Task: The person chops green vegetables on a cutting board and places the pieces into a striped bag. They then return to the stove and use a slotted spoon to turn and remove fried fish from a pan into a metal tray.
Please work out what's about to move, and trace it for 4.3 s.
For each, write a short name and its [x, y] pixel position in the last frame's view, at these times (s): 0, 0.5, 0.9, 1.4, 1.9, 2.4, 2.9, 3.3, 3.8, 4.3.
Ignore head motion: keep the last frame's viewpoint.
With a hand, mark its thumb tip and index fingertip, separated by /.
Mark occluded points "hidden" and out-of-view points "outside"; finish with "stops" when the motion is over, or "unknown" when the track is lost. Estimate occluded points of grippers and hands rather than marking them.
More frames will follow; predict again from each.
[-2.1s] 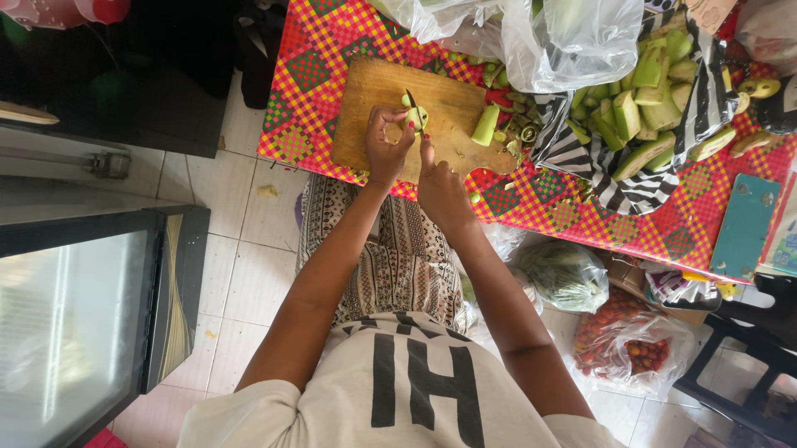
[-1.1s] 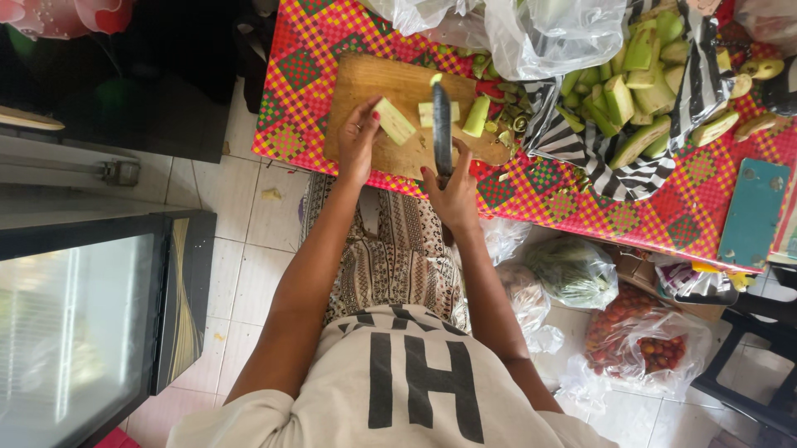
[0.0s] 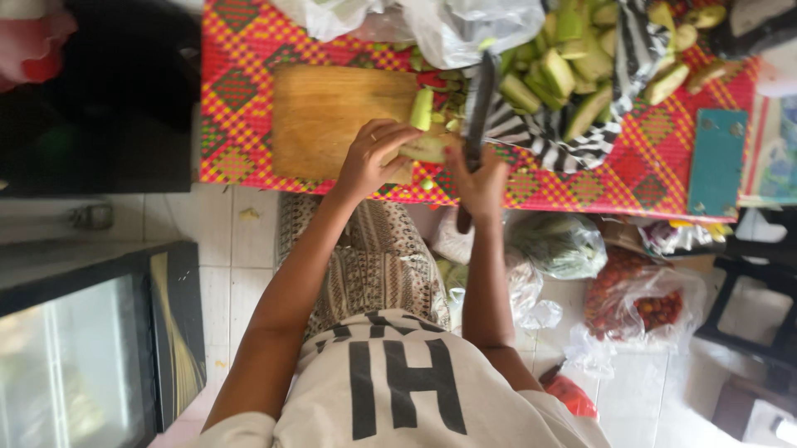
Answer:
large dark knife: [473, 139] [665, 181] [654, 143] [546, 182] [458, 185] [448, 180] [457, 187] [440, 175] [404, 147] [400, 144]
green eggplant half with dark seeds: [426, 148] [654, 150] [670, 92] stops
tapered green eggplant chunk: [422, 108] [422, 108] [422, 108] [419, 104] [386, 111] [377, 114] [376, 102] [378, 107] stops
left hand: [406, 158]/[415, 128] [431, 145]/[436, 118] [400, 136]/[402, 111] [432, 109]/[414, 82] [376, 87]/[378, 90] [369, 115]/[379, 94] [375, 115]/[367, 88] [373, 118]/[373, 107] [377, 117]/[372, 111] [380, 120]/[376, 119]
right hand: [455, 149]/[460, 148] [667, 153]/[650, 166] [649, 120]/[654, 113] [531, 194]/[551, 169] [458, 189]/[463, 177] [445, 183]/[453, 166] [455, 186]/[458, 166] [443, 169]/[447, 155] [409, 167]/[412, 142] [403, 168]/[406, 141]

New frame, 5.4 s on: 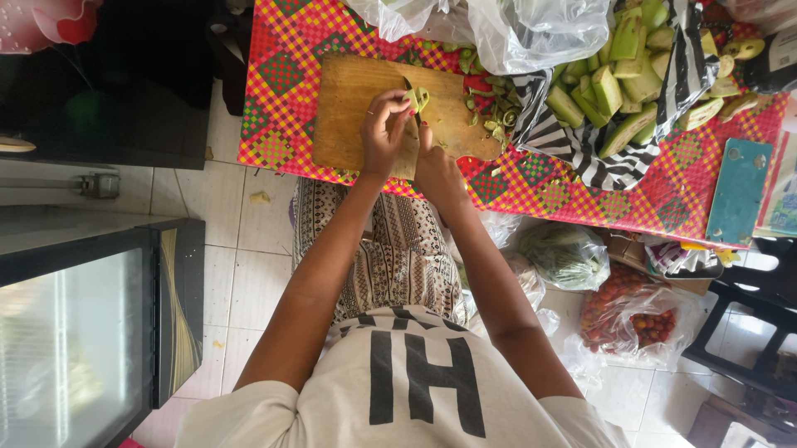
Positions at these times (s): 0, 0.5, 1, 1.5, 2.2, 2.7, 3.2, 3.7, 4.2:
large dark knife: [420, 127] [431, 154] [466, 133] [501, 146] [493, 176] [668, 180] [706, 114] [508, 60] [544, 35]
tapered green eggplant chunk: [417, 101] [397, 98] [418, 108] [474, 144] [475, 164] [664, 154] hidden hidden hidden
clear plastic bag of eggplants: [504, 25] [504, 25] [504, 25] [504, 25] [504, 25] [504, 25] [504, 25] outside outside
left hand: [412, 111]/[405, 104] [388, 98]/[380, 80] [426, 116]/[406, 81] [450, 135]/[451, 110] [464, 152]/[459, 123] [550, 185]/[550, 125] [492, 147]/[496, 121] [434, 31]/outside [404, 44]/[394, 48]
right hand: [423, 158]/[425, 131] [431, 161]/[438, 138] [455, 141]/[467, 134] [472, 155]/[487, 161] [477, 184]/[473, 188] [651, 170]/[637, 182] [688, 100]/[688, 106] [484, 83]/[494, 47] [520, 38]/[540, 19]

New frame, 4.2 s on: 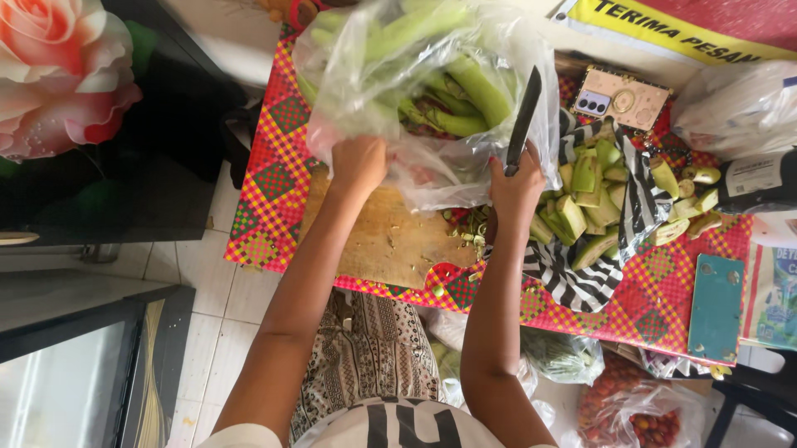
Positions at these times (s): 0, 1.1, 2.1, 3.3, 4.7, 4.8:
large dark knife: [514, 156] [482, 184] [416, 248] [403, 232] [392, 241] [394, 240]
clear plastic bag of eggplants: [426, 93] [432, 99] [429, 161] stops
long green eggplant: hidden [410, 156] [356, 224] [350, 220] [359, 211] [361, 212]
left hand: [392, 151]/[384, 153] [389, 106]/[391, 99] [389, 222]/[385, 202] [370, 222]/[367, 204] [365, 216]/[358, 201] [365, 218]/[358, 202]
right hand: [494, 157]/[510, 143] [448, 196]/[452, 174] [417, 263]/[420, 237] [402, 250]/[406, 225] [395, 266]/[398, 241] [398, 265]/[400, 240]

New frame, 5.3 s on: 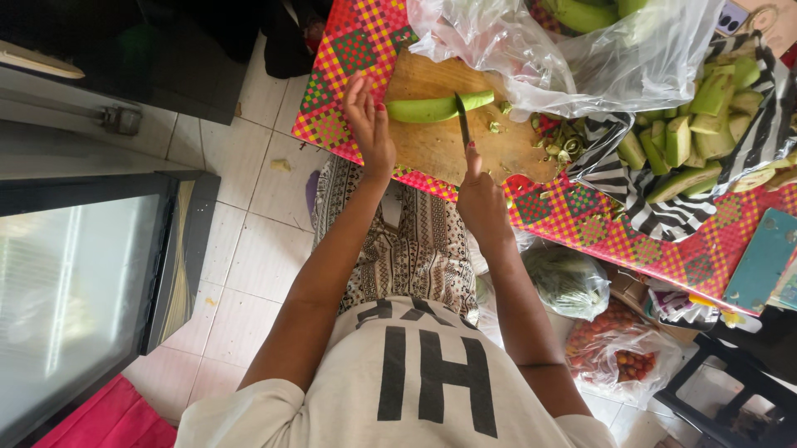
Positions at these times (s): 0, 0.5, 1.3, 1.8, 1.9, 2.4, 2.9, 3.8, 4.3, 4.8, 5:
large dark knife: [468, 143] [477, 142] [461, 120] [464, 147] [467, 154] [438, 142] [433, 121] [432, 126] [447, 138] [442, 145] [441, 145]
long green eggplant: [436, 109] [442, 110] [439, 111] [432, 108] [428, 107] [426, 107] [428, 103] [413, 97] [410, 93] [413, 105] [415, 106]
left hand: [385, 103]/[368, 78] [436, 119]/[435, 99] [435, 122]/[443, 102] [438, 117]/[430, 85] [434, 120]/[416, 81] [421, 115]/[410, 88] [422, 112]/[418, 89] [420, 96]/[415, 72] [422, 92]/[408, 68] [403, 116]/[410, 92] [405, 116]/[410, 94]
right hand: [471, 180]/[475, 146] [472, 172]/[481, 144] [463, 156]/[468, 118] [466, 173]/[470, 142] [467, 166]/[473, 137] [440, 177]/[445, 141] [434, 159]/[439, 120] [432, 151]/[437, 109] [445, 154]/[455, 123] [441, 167]/[449, 139] [444, 166]/[449, 137]

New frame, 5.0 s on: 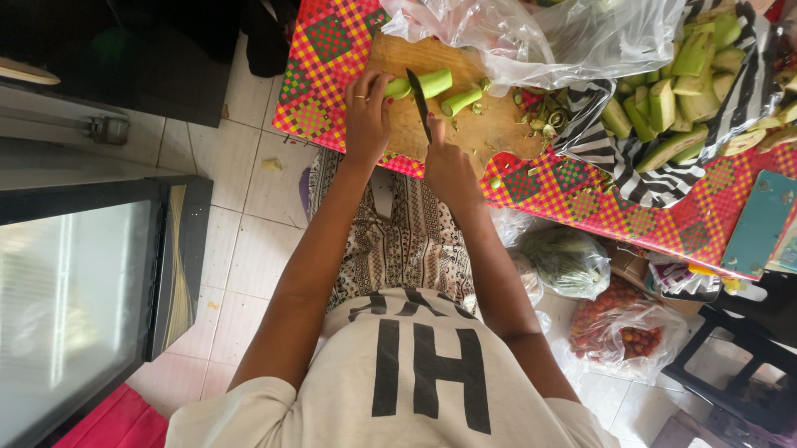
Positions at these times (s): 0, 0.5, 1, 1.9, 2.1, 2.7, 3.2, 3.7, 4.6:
large dark knife: [426, 126] [419, 121] [424, 129] [425, 111] [424, 109] [431, 113] [425, 103] [417, 112] [466, 173]
left hand: [387, 99]/[390, 75] [387, 94]/[382, 71] [395, 94]/[389, 64] [402, 92]/[392, 73] [404, 89]/[395, 72] [407, 92]/[394, 72] [406, 89]/[395, 79] [410, 91]/[395, 61] [408, 83]/[389, 59]
right hand: [430, 147]/[433, 118] [423, 152]/[425, 116] [424, 148]/[432, 117] [435, 147]/[431, 108] [434, 147]/[432, 107] [437, 132]/[432, 102] [433, 137]/[429, 92] [418, 140]/[416, 102] [463, 182]/[470, 149]

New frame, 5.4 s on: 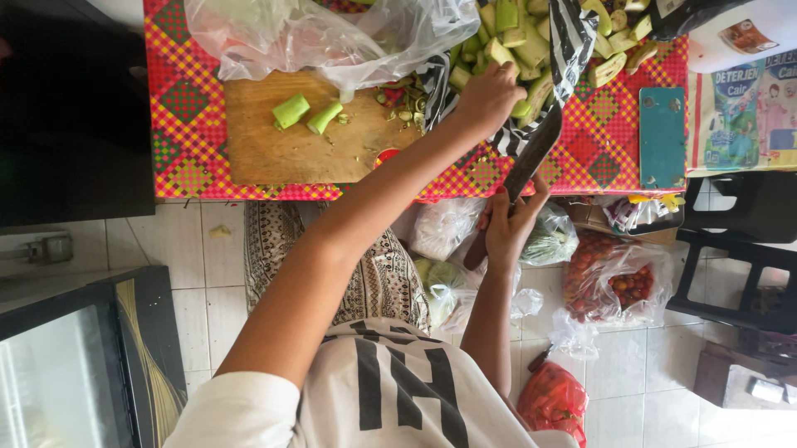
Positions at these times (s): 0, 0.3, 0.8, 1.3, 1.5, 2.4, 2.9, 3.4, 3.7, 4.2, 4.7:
large dark knife: [516, 184] [516, 192] [379, 161] [336, 157] [327, 149] [331, 151] [324, 144] [314, 140] [308, 144] [412, 187] [510, 192]
long green eggplant: [519, 108] [505, 119] [505, 119] [505, 119] [505, 119] [505, 119] [505, 119] [505, 119] [505, 119] [505, 119] hidden
thick green eggplant chunk: [290, 111] [290, 111] [295, 105] [279, 109] [280, 107] [282, 113] [279, 109] [275, 111] [277, 102] [301, 87] [502, 76]
left hand: [508, 105]/[520, 97] [504, 114]/[525, 97] [309, 113]/[295, 81] [288, 116]/[272, 89] [287, 115]/[273, 92] [290, 125]/[285, 112] [285, 123]/[279, 108] [288, 114]/[272, 95] [295, 102]/[279, 83] [300, 88]/[295, 69] [487, 111]/[494, 81]
right hand: [500, 190]/[528, 171] [502, 194]/[525, 181] [376, 171]/[384, 142] [336, 164]/[335, 138] [329, 157]/[326, 126] [338, 163]/[328, 126] [339, 158]/[323, 127] [333, 167]/[316, 129] [324, 171]/[308, 129] [414, 196]/[418, 166] [506, 196]/[522, 170]

